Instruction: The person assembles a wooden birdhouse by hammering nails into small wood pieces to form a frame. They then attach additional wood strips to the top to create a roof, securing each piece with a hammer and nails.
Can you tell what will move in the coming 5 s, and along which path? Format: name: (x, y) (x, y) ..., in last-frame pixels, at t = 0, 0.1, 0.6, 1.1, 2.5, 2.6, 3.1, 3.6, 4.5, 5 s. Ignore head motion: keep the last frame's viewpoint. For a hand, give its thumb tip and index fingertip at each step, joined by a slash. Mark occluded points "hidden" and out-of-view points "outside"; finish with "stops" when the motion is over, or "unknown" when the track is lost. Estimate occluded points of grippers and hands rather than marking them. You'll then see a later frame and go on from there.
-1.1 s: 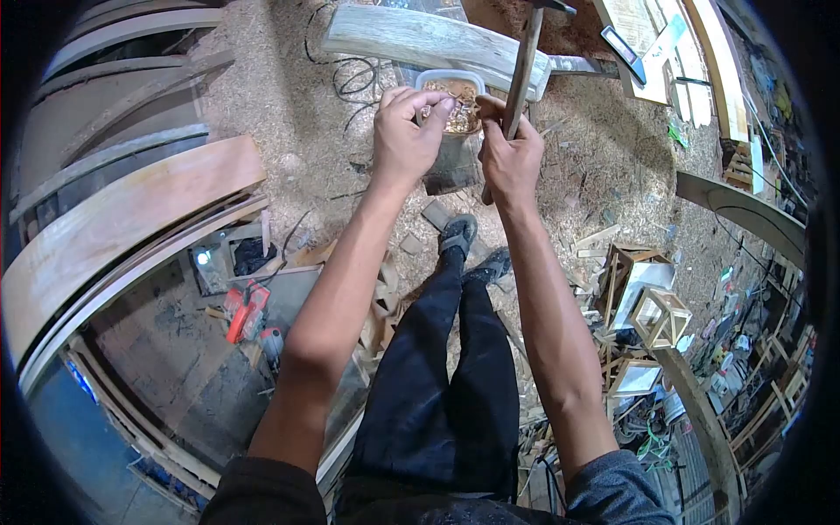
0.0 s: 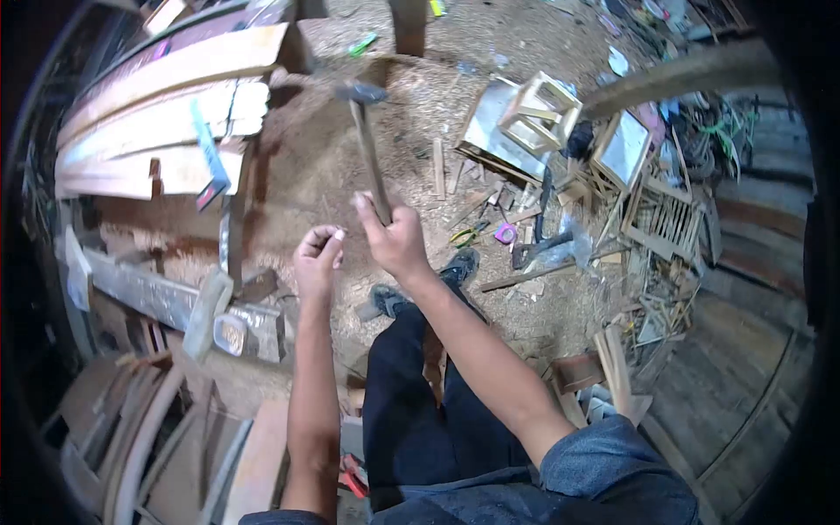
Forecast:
wooden-handled hammer: (370, 160) (440, 169) (573, 200) (566, 206) (582, 97) (583, 94) (578, 84) (586, 69) (271, 293) (249, 309)
small nails: (333, 236) (376, 225) (499, 168) (520, 160) (553, 76) (549, 75) (544, 73) (547, 81) (249, 363) (233, 351)
left hand: (338, 233)/(339, 231) (382, 221)/(380, 220) (506, 164)/(504, 167) (527, 160)/(522, 160) (550, 73)/(552, 78) (545, 69)/(548, 73) (538, 74)/(539, 75) (536, 81)/(537, 84) (247, 356)/(250, 353) (232, 350)/(231, 349)
right hand: (358, 199)/(355, 204) (440, 195)/(433, 202) (578, 204)/(567, 211) (568, 211)/(562, 216) (561, 79)/(556, 82) (554, 78)/(550, 83) (553, 69)/(545, 73) (567, 74)/(556, 80) (276, 338)/(280, 334) (248, 346)/(249, 339)

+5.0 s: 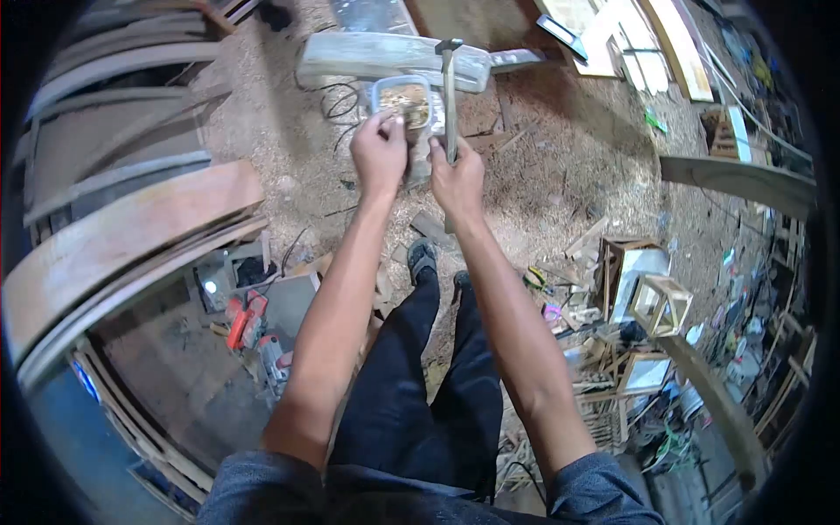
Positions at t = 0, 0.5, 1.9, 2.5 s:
wooden-handled hammer: (450, 121) (566, 256) (548, 270) (548, 270)
small nails: (392, 119) (561, 231) hidden hidden
left hand: (398, 120)/(390, 114) (568, 232)/(564, 229) (589, 246)/(587, 243) (589, 246)/(585, 245)
right hand: (432, 147)/(434, 143) (570, 268)/(562, 274) (584, 260)/(584, 262) (580, 257)/(580, 257)

